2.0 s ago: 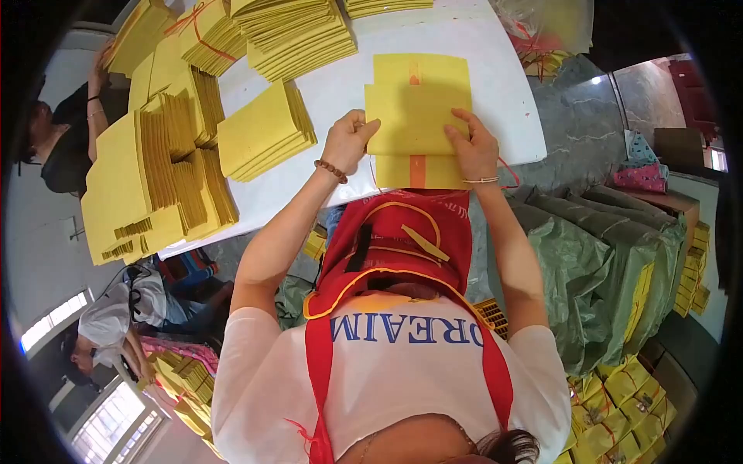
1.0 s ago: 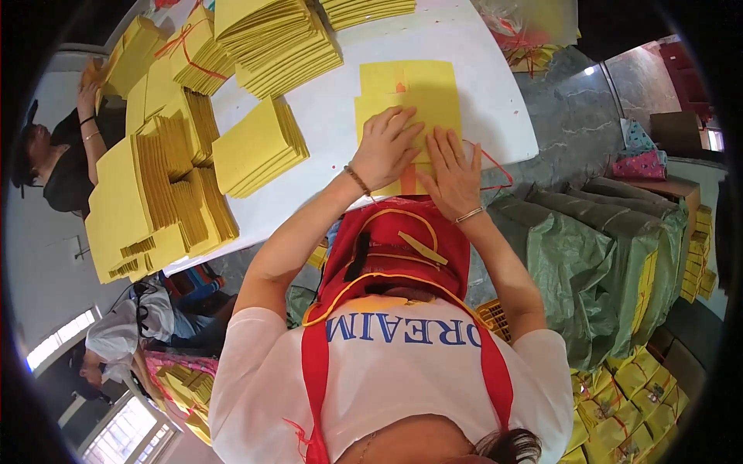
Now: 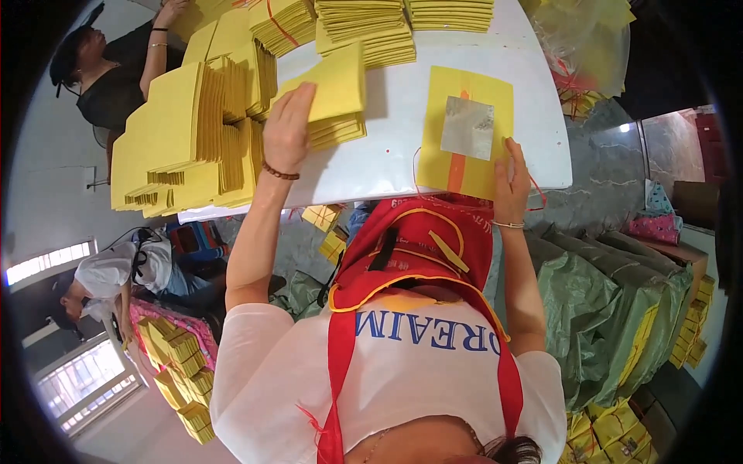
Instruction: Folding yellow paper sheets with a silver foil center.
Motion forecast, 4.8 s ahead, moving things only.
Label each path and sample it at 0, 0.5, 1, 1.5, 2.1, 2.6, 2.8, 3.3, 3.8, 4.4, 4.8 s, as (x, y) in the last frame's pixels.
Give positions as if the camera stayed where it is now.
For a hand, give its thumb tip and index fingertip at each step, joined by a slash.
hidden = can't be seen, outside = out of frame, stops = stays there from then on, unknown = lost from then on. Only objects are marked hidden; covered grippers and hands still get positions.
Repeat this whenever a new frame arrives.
yellow paper sheet with silver foil: (325, 86) (314, 111) (310, 110) stops
yellow paper sheet with silver foil: (467, 130) (467, 130) (467, 130) (467, 130) (465, 129) (465, 127) (465, 126) (465, 122) (462, 148) (464, 130) (466, 129)
left hand: (301, 117)/(312, 85) (305, 138)/(318, 112) (304, 147)/(310, 111) (428, 186)/(443, 162) (438, 176)/(436, 172) (436, 169)/(434, 169) (435, 165)/(432, 167) (426, 150)/(442, 137) (417, 164)/(432, 156) (429, 120)/(415, 132) (448, 128)/(443, 102)
right hand: (500, 161)/(509, 140) (491, 169)/(495, 152) (487, 172)/(486, 157) (486, 171)/(487, 155) (513, 158)/(496, 155) (514, 159)/(496, 155) (498, 170)/(494, 156) (496, 166)/(498, 154) (490, 190)/(488, 175) (491, 146)/(500, 130) (490, 147)/(499, 131)

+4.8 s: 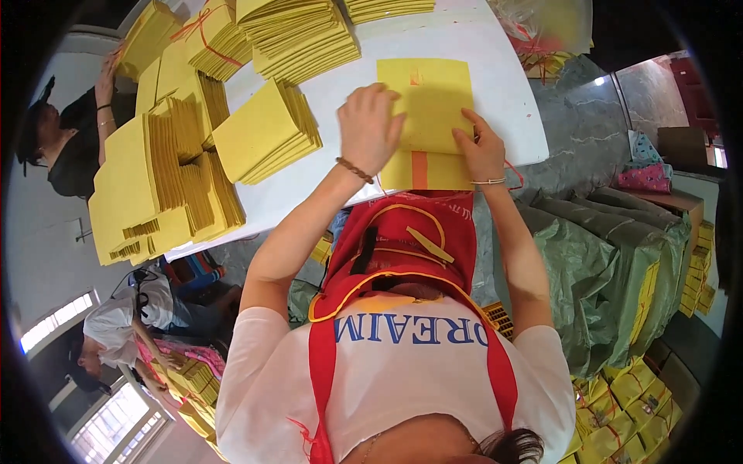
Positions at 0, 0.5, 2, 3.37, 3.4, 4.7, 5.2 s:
yellow paper sheet with silver foil: (426, 118) (425, 121) (263, 132) (251, 132) stops
yellow paper sheet with silver foil: (424, 72) (424, 72) (424, 72) (423, 117) (422, 117) (421, 112) (422, 147)
left hand: (405, 122)/(395, 97) (437, 143)/(435, 111) (263, 160)/(269, 129) (403, 180)/(407, 169) (401, 178)/(406, 169) (384, 149)/(405, 129) (386, 177)/(400, 163)
right hand: (455, 132)/(463, 113) (450, 147)/(467, 117) (468, 154)/(470, 135) (464, 154)/(458, 148) (466, 153)/(458, 148) (458, 156)/(462, 141) (462, 185)/(458, 168)

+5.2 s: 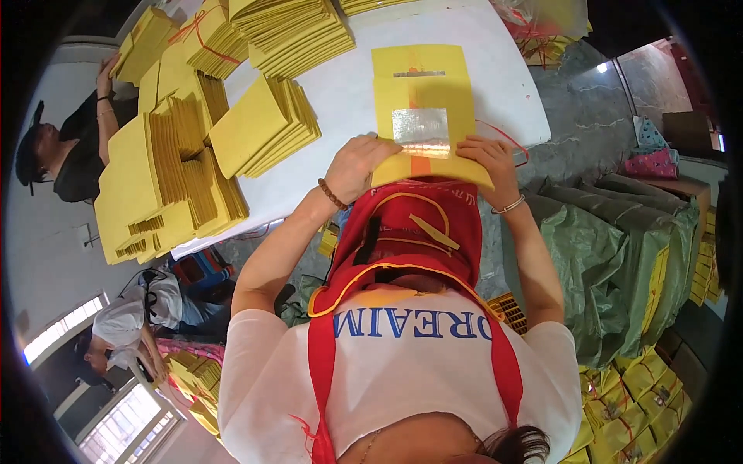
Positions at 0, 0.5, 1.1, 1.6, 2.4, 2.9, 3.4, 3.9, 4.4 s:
yellow paper sheet with silver foil: (421, 132) (424, 110) (423, 110) (425, 112) (424, 108) (250, 101) (250, 123) (263, 120) (260, 120)
left hand: (387, 163)/(399, 148) (391, 115)/(388, 121) (387, 109)/(371, 98) (432, 131)/(435, 104) (429, 135)/(441, 106) (232, 131)/(236, 93) (251, 149)/(248, 118) (272, 161)/(273, 122) (275, 157)/(264, 116)
right hand: (464, 168)/(459, 151) (456, 125)/(468, 101) (455, 124)/(465, 106) (456, 125)/(464, 106) (463, 140)/(462, 119) (476, 137)/(479, 110) (458, 144)/(456, 126) stops

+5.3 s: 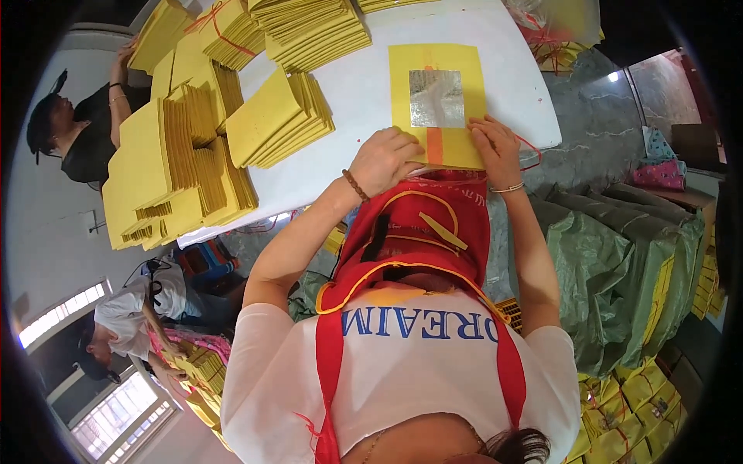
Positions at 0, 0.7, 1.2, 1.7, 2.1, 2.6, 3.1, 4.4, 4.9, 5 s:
left hand: (415, 164)/(421, 148) (416, 151)/(411, 149) (411, 145)/(409, 143) (411, 154)/(417, 135) (401, 130)/(420, 118) (402, 138)/(403, 127) (396, 108)/(398, 111) (392, 93)/(381, 106) (389, 97)/(379, 94) (389, 104)/(380, 94)
right hand: (473, 134)/(471, 126) (484, 127)/(472, 124) (495, 127)/(474, 121) (469, 137)/(472, 122) (475, 146)/(478, 120) (471, 151)/(472, 138) (465, 118)/(475, 94) (460, 106)/(466, 92) stops

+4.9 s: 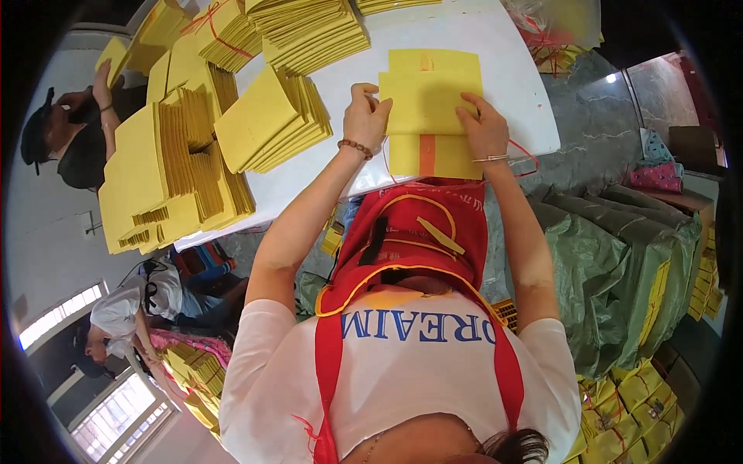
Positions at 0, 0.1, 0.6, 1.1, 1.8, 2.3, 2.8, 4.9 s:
yellow paper sheet with silver foil: (431, 103) (431, 103) (430, 104) (430, 105) (431, 105) (433, 104) (431, 103) (261, 114)
left hand: (388, 101)/(378, 98) (389, 108)/(379, 98) (439, 123)/(442, 94) (438, 128)/(441, 96) (435, 124)/(440, 99) (434, 127)/(438, 103) (425, 131)/(432, 110) (256, 146)/(259, 119)
right hand: (460, 110)/(466, 95) (460, 110)/(466, 95) (459, 109)/(462, 103) (461, 111)/(467, 98) (435, 155)/(443, 121) (442, 117)/(450, 89) unknown

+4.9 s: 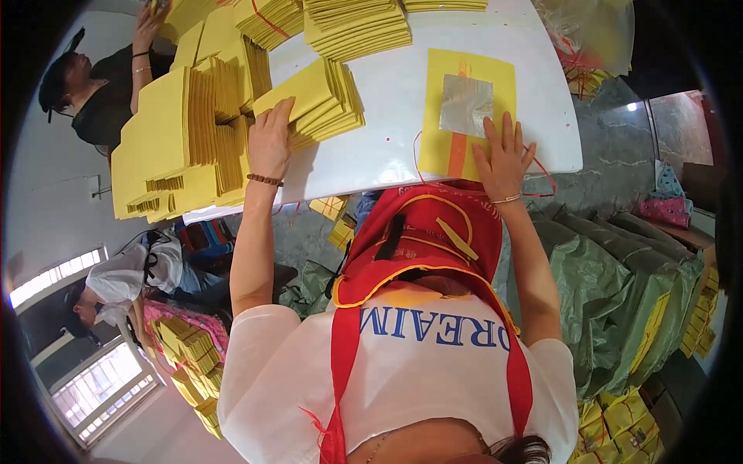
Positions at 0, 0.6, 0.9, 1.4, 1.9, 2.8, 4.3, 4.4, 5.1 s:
left hand: (284, 126)/(292, 99) (305, 127)/(294, 103) (299, 124)/(291, 103) (304, 127)/(294, 104) (294, 124)/(294, 104) (323, 123)/(304, 95) (318, 120)/(302, 102) (318, 120)/(302, 102) (318, 126)/(311, 99)

